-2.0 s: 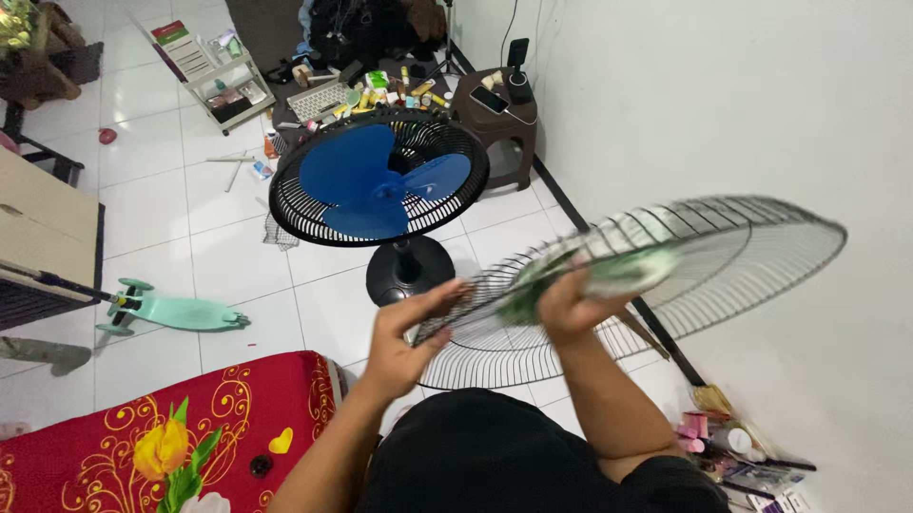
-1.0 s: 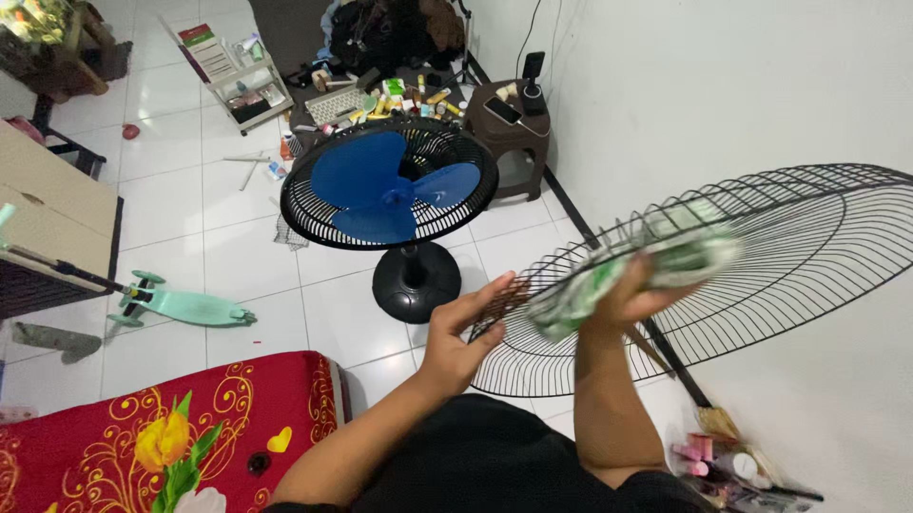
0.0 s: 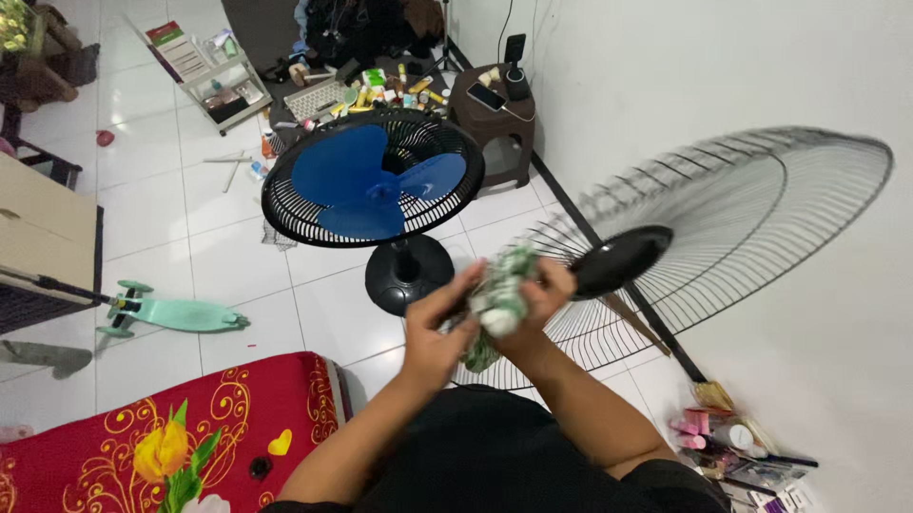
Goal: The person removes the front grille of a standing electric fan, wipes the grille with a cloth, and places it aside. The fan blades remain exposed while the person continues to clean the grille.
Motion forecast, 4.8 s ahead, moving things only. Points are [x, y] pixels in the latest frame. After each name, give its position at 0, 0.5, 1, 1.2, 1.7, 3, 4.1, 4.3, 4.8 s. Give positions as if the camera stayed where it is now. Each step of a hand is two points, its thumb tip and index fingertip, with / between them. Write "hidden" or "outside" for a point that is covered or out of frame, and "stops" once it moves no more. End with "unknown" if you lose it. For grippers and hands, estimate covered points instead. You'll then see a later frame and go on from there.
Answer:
black wire fan grille: [642, 256] [486, 219] [492, 268] [546, 266] [541, 254] [499, 238] [448, 274] [424, 295] [336, 296]
green and white checked cloth: [499, 299] [416, 365] [585, 226] [493, 287] [501, 296] [647, 343] [440, 339] [481, 270] [340, 335]
left hand: [481, 316]/[481, 263] [316, 300]/[329, 269] [323, 330]/[334, 290] [427, 349]/[421, 299] [449, 339]/[440, 287] [336, 294]/[368, 315] [409, 336]/[398, 338] [372, 341]/[368, 366] [261, 360]/[266, 382]
right hand: [515, 280]/[553, 257] [417, 361]/[400, 339] [587, 222]/[623, 182] [511, 258]/[540, 229] [495, 304]/[487, 285] [676, 284]/[672, 286] [412, 358]/[408, 326] [477, 278]/[506, 253] [318, 366]/[345, 315]

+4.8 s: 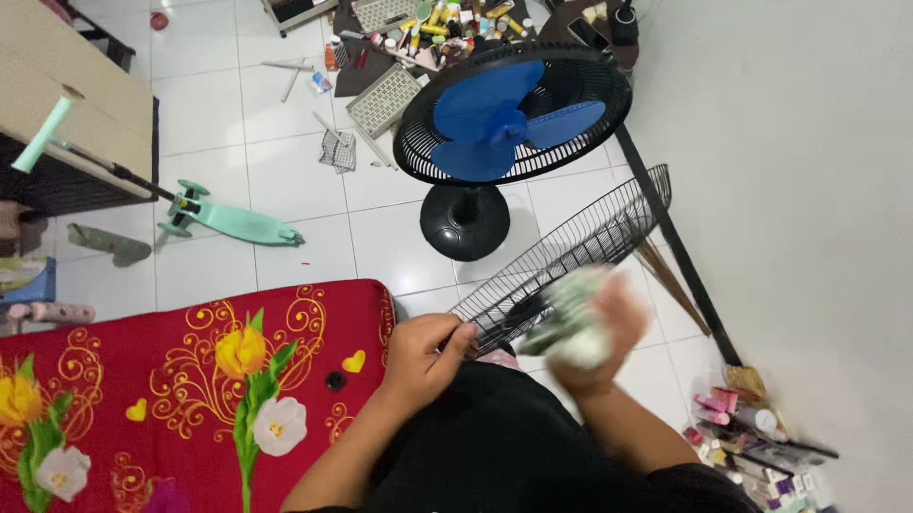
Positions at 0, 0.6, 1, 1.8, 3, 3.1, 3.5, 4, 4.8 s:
black wire fan grille: [549, 271] [472, 296] [457, 307] [468, 274] [411, 329] [425, 326] [453, 316] [464, 314] [459, 306]
green and white checked cloth: [571, 316] [541, 312] [509, 315] [496, 325] [475, 362] [513, 347] [606, 334] [526, 349] [489, 335]
left hand: [472, 326]/[465, 345] [378, 353]/[363, 368] [366, 356]/[346, 371] [330, 339]/[334, 363] [398, 349]/[381, 349] [373, 343]/[363, 326] [328, 314]/[296, 327] [377, 343]/[339, 359] [399, 333]/[360, 351]
right hand: [540, 343]/[581, 298] [507, 321]/[546, 299] [491, 307]/[510, 281] [488, 311]/[516, 292] [448, 331]/[456, 307] [506, 297]/[518, 286] [658, 296]/[661, 283] [542, 338]/[610, 295] [488, 343]/[512, 300]

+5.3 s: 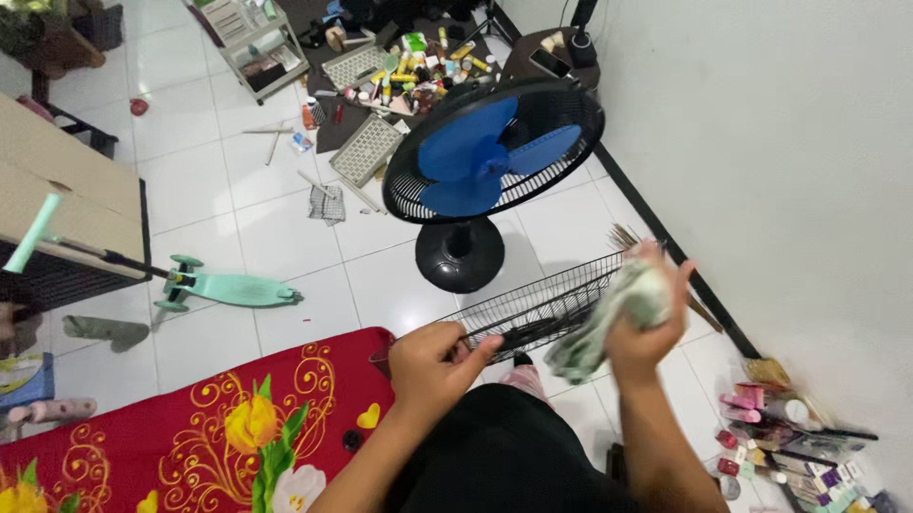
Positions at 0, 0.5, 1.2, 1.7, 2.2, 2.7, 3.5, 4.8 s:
black wire fan grille: [525, 313] [602, 270] [616, 264] [630, 236] [688, 200] [713, 194] [704, 205] [597, 214]
green and white checked cloth: [611, 313] [691, 267] [701, 252] [735, 228] [694, 249] [775, 188] [711, 262] [609, 240]
left hand: [498, 339]/[458, 361] [605, 291]/[564, 314] [620, 284]/[590, 264] [545, 263]/[511, 281] [655, 235]/[619, 254] [651, 241]/[628, 269] [667, 247]/[639, 255] [525, 227]/[506, 256]
right hand: [624, 294]/[655, 253] [691, 227]/[701, 197] [690, 202]/[690, 197] [772, 168]/[748, 170] [635, 275]/[640, 218] [776, 191]/[800, 155] [699, 255]/[687, 217] [579, 245]/[604, 213]

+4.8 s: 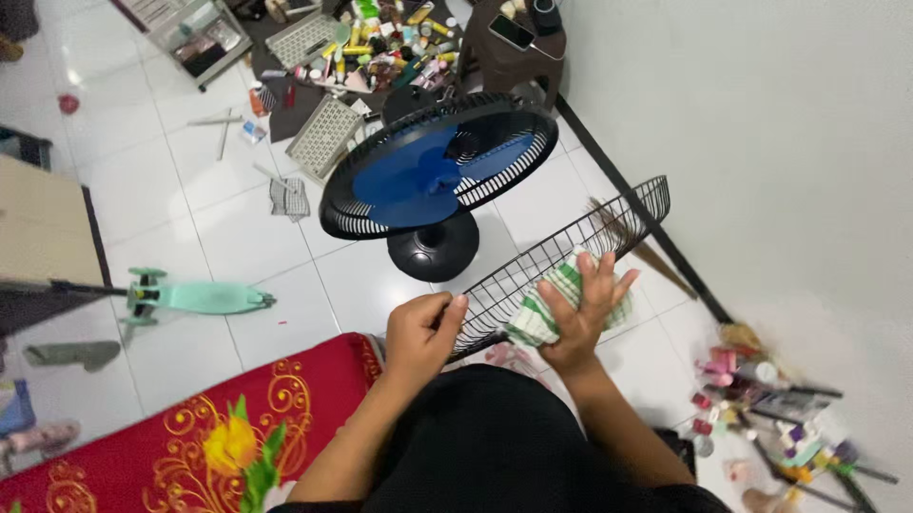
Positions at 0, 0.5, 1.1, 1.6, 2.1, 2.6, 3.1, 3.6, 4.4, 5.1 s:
black wire fan grille: [542, 271] [512, 269] [395, 268] [397, 245] [405, 230] [428, 225] [419, 213] [369, 209] [397, 262] [460, 250]
green and white checked cloth: [556, 302] [458, 351] [518, 278] [547, 203] [542, 193] [579, 230] [588, 260] [547, 220] [536, 317] [636, 311]
black standing fan with blue blades: [438, 181] [438, 181] [438, 181] [426, 191] [432, 181] [474, 186] [494, 180] [452, 154] [434, 152] [434, 152]
left hand: [465, 296]/[449, 324] [340, 283]/[349, 313] [269, 270]/[269, 294] [307, 223]/[297, 199] [328, 201]/[319, 189] [371, 174]/[364, 160] [395, 142]/[389, 128] [354, 160]/[335, 134] [341, 214]/[339, 197] [295, 251]/[313, 253]
right hand: [527, 304]/[548, 274] [434, 335]/[460, 302] [536, 237]/[549, 229] [540, 149]/[559, 140] [546, 145]/[552, 132] [601, 185]/[611, 178] [615, 212]/[628, 209] [557, 162]/[570, 159] [502, 287]/[525, 277] [645, 247]/[656, 241]

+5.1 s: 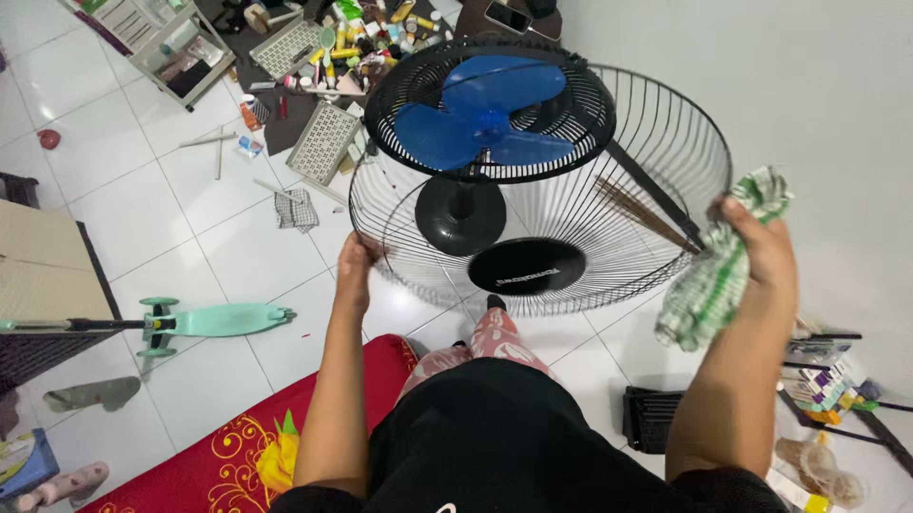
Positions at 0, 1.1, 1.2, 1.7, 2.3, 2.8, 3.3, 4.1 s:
black wire fan grille: [531, 228] [469, 271] [472, 262] [502, 233] [477, 292] [458, 299] [440, 343] [467, 305]
green and white checked cloth: [718, 268] [574, 252] [580, 263] [472, 281] [484, 275] [527, 290] [488, 326] [521, 267]
left hand: [357, 247]/[370, 248] [425, 294]/[443, 311] [425, 295]/[445, 311] [456, 302]/[457, 304] [460, 323]/[463, 326] [466, 336]/[450, 345] [438, 346]/[414, 340] [435, 305]/[446, 288]
right hand: [726, 204]/[729, 198] [624, 208]/[553, 191] [618, 207]/[549, 198] [469, 303]/[502, 241] [486, 298]/[491, 247] [514, 286]/[506, 256] [551, 275]/[552, 263] [550, 372]/[535, 306]

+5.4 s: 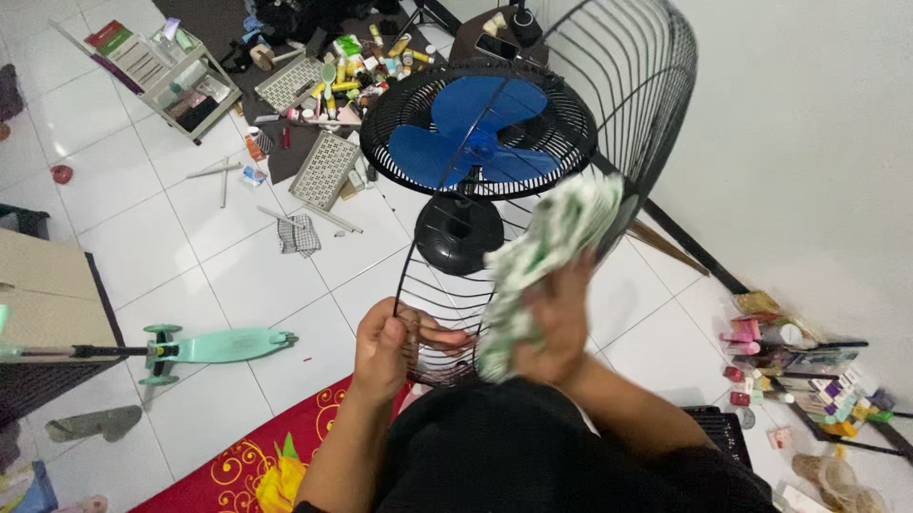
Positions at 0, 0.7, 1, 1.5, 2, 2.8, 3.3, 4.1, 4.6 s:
black wire fan grille: [549, 200] [530, 286] [539, 306] [618, 364] [675, 341] [677, 263] [512, 234] [507, 241] [498, 255]
green and white checked cloth: [545, 259] [657, 192] [638, 212] [643, 345] [794, 345] [622, 256] [555, 243] [627, 247] [608, 259]
left hand: [387, 321]/[417, 325] [435, 397]/[437, 406] [483, 385]/[473, 395] [617, 360]/[590, 358] [586, 324]/[545, 334] [575, 280]/[550, 293] [516, 230]/[481, 242] [480, 240]/[444, 248] [454, 239]/[421, 249]
right hand: [527, 323]/[549, 258] [692, 205]/[706, 172] [665, 239]/[668, 202] [646, 328]/[639, 320] [843, 310]/[818, 305] [581, 325]/[591, 278] [570, 223]/[573, 208] [631, 200]/[621, 216] [615, 206]/[604, 226]

